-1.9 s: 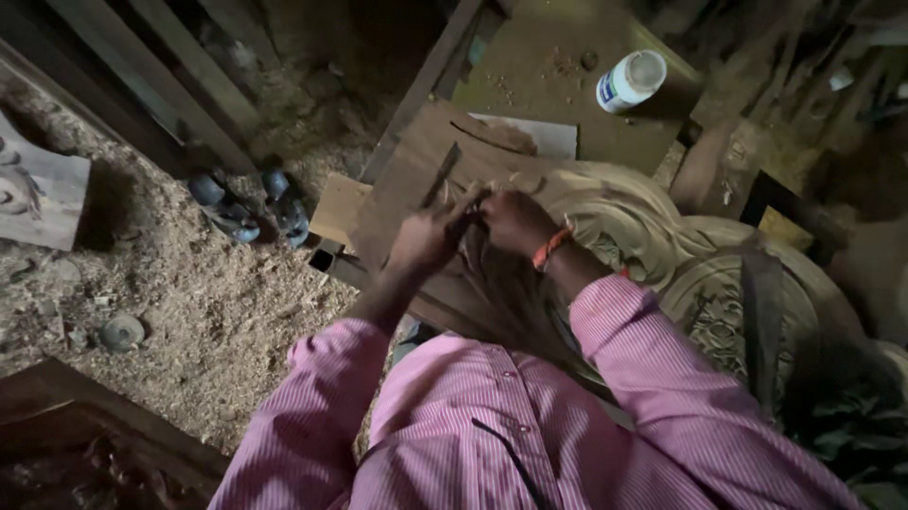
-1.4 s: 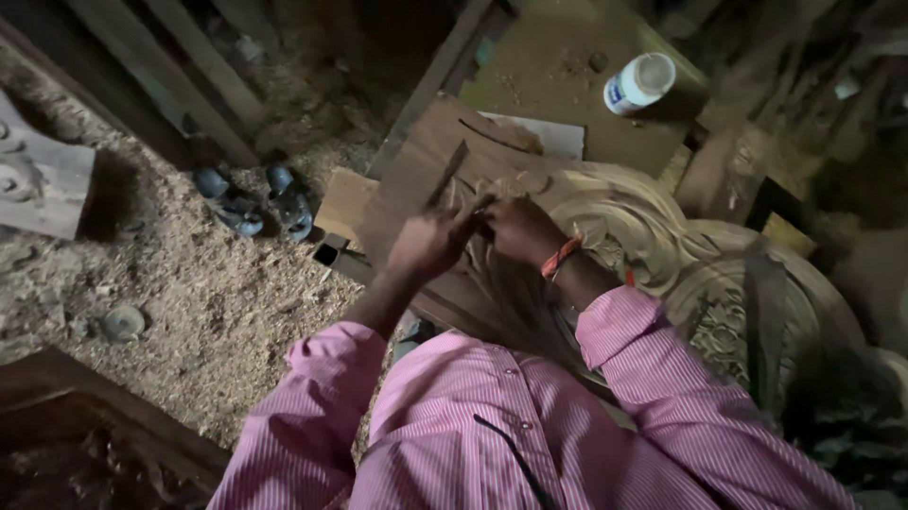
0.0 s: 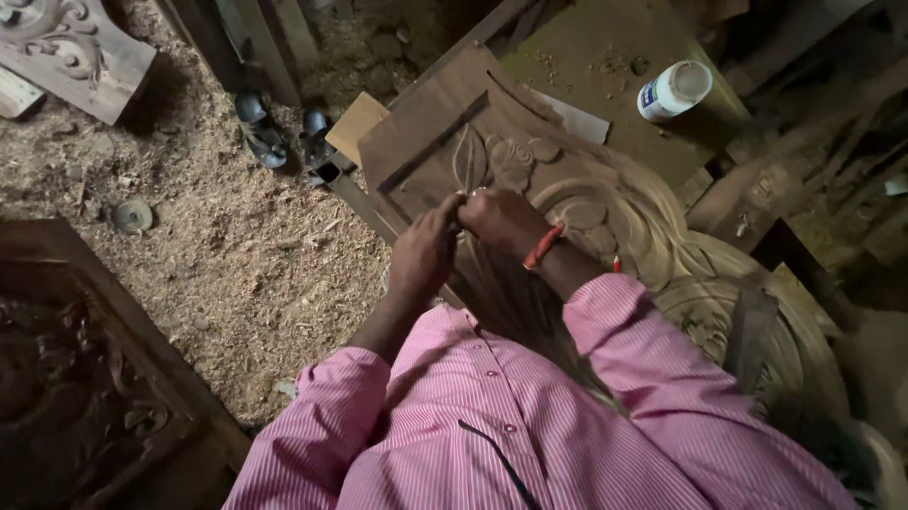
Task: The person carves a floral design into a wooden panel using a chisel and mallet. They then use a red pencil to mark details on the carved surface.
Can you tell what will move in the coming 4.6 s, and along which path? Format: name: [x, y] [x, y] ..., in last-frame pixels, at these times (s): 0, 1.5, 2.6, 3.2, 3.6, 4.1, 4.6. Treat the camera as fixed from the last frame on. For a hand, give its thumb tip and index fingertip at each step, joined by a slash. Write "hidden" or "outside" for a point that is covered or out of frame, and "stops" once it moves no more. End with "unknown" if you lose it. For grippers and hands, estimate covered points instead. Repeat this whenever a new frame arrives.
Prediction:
small flat metal chisel: [463, 207] [467, 224] [490, 240] [519, 263] [521, 297] [505, 256] [478, 234]
left hand: [455, 229]/[454, 196] [467, 237]/[464, 209] [491, 254]/[492, 230] [517, 275]/[522, 259] [526, 317]/[533, 293] [493, 274]/[498, 247] [484, 255]/[485, 224]
right hand: [472, 219]/[472, 217] [479, 239]/[482, 232] [502, 261]/[502, 248] [519, 282]/[517, 274] [529, 328]/[520, 315] [504, 280]/[507, 278] [493, 253]/[495, 251]

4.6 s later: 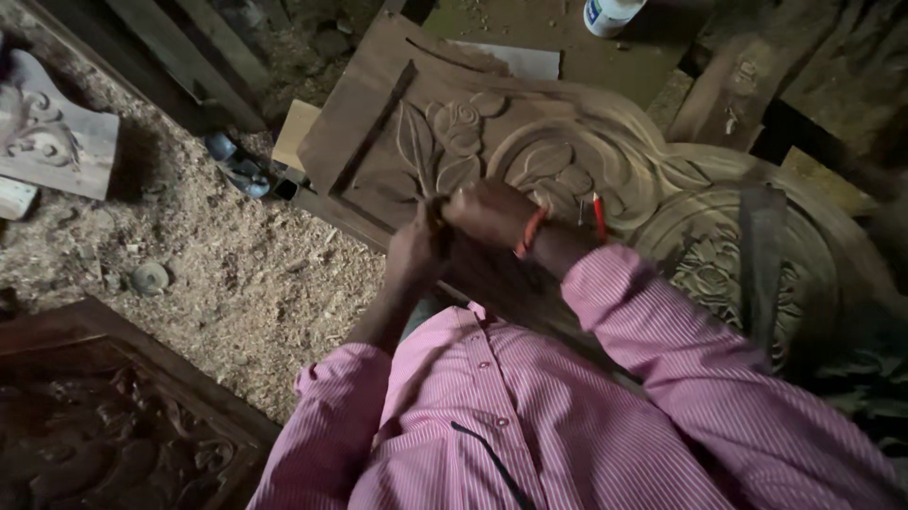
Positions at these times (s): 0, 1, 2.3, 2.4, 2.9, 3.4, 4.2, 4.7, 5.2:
small flat metal chisel: [438, 211] [493, 201] [589, 72] [588, 71] [570, 75] [548, 82] [509, 129] [501, 124] [543, 117]
left hand: [451, 229]/[442, 198] [478, 218]/[489, 188] [589, 66]/[587, 64] [581, 69]/[585, 69] [564, 69]/[563, 67] [532, 79]/[533, 74] [484, 149]/[497, 123] [486, 140]/[490, 118] [535, 117]/[530, 108]
right hand: [459, 225]/[462, 221] [488, 224]/[489, 218] [589, 89]/[597, 93] [583, 82]/[588, 79] [576, 93]/[582, 88] [559, 107]/[564, 106] [527, 130]/[523, 121] [514, 134]/[519, 123] [536, 126]/[538, 121]

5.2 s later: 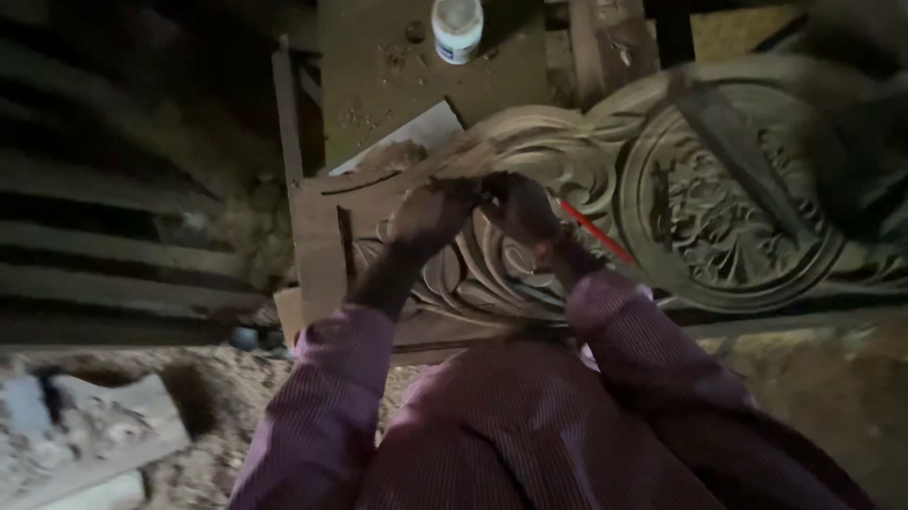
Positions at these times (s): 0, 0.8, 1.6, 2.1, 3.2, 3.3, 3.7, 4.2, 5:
small flat metal chisel: [481, 191] [473, 243] [470, 255] [476, 274] [545, 217] [538, 209] [503, 187] [496, 195] [509, 187]
left hand: [474, 200]/[466, 193] [457, 263]/[449, 250] [454, 266]/[450, 264] [460, 289]/[456, 275] [514, 304]/[509, 274] [522, 300]/[520, 281] [508, 250]/[472, 220] stops
right hand: [481, 201]/[481, 193] [480, 248]/[471, 239] [475, 257]/[465, 254] [474, 275]/[466, 278] [531, 243]/[532, 231] [523, 229]/[523, 224] [497, 198]/[498, 192] [504, 208]/[491, 202] [505, 193]/[506, 185]

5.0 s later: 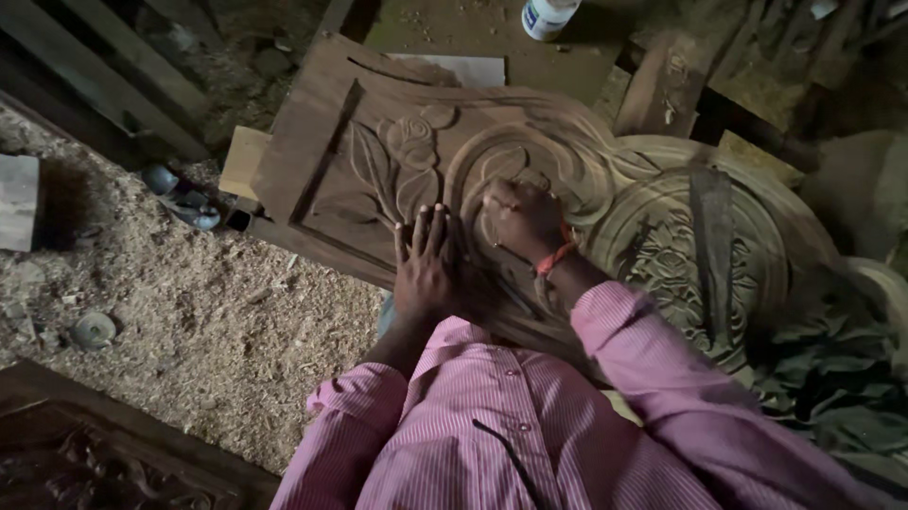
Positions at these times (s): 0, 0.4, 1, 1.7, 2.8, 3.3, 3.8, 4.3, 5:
small flat metal chisel: [495, 203] [493, 204] [478, 236] [474, 227] [499, 250] [565, 244] [592, 271] [587, 291] [569, 253]
red pencil: [566, 232] [566, 232] [566, 232] [566, 232] [566, 232] [566, 232] [566, 232] [566, 232] [503, 242]
left hand: [463, 258]/[452, 215] [467, 260]/[454, 218] [465, 256]/[452, 215] [461, 254]/[454, 218] [457, 266]/[462, 253] [462, 268]/[458, 258] [457, 280]/[470, 253] [460, 267]/[463, 254] [484, 277]/[507, 250]
right hand: [489, 206]/[494, 200] [484, 207]/[487, 203] [476, 226]/[484, 223] [478, 219]/[486, 218] [489, 254]/[487, 241] [553, 235]/[555, 234] [576, 267]/[567, 261] [579, 289]/[575, 276] [586, 248]/[566, 239]

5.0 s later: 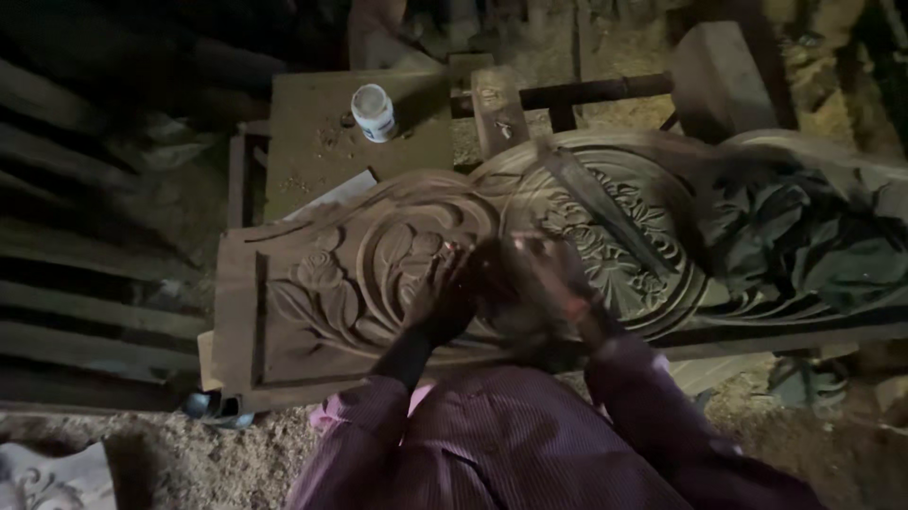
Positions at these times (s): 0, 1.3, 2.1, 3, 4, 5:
small flat metal chisel: [531, 244] [531, 167] [540, 211] [503, 163] [518, 183] [485, 208]
left hand: [474, 298]/[480, 267] [475, 271]/[478, 249] [479, 264]/[475, 244] stops
right hand: [540, 232]/[523, 234] [536, 188]/[536, 184] [540, 214]/[535, 206] [510, 191]/[504, 180] [516, 182]/[520, 180] [497, 232]/[477, 213]

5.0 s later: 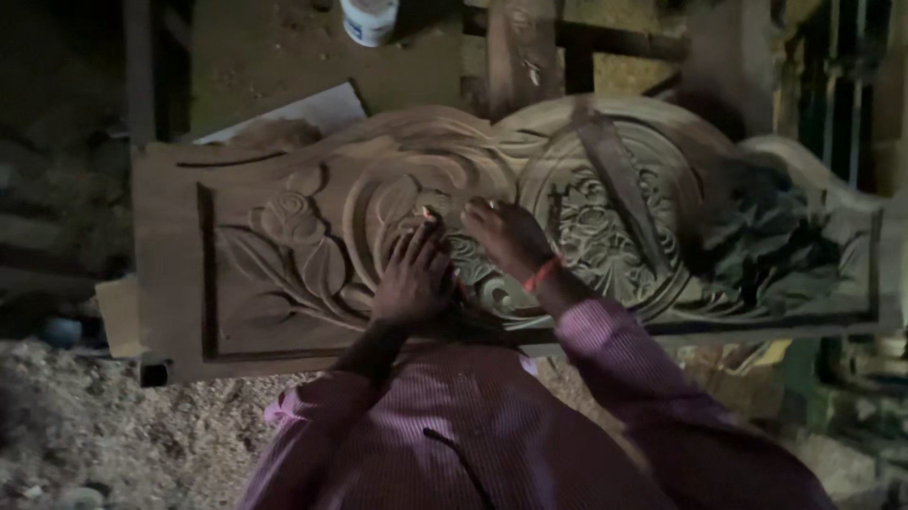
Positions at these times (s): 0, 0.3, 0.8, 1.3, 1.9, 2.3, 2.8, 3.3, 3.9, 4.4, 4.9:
small flat metal chisel: [475, 208] [488, 209] [484, 194] [475, 206] [500, 224] [506, 197] [521, 187] [514, 190] [524, 220] [501, 165] [491, 158]
right hand: [484, 239]/[466, 214] [493, 226]/[480, 209] [500, 225]/[473, 204] [490, 230]/[469, 215] [500, 243]/[495, 230] [493, 206]/[494, 199] [504, 200]/[496, 193] [510, 199]/[503, 191] [512, 215]/[509, 206] [498, 176]/[492, 160] [486, 165]/[486, 152]

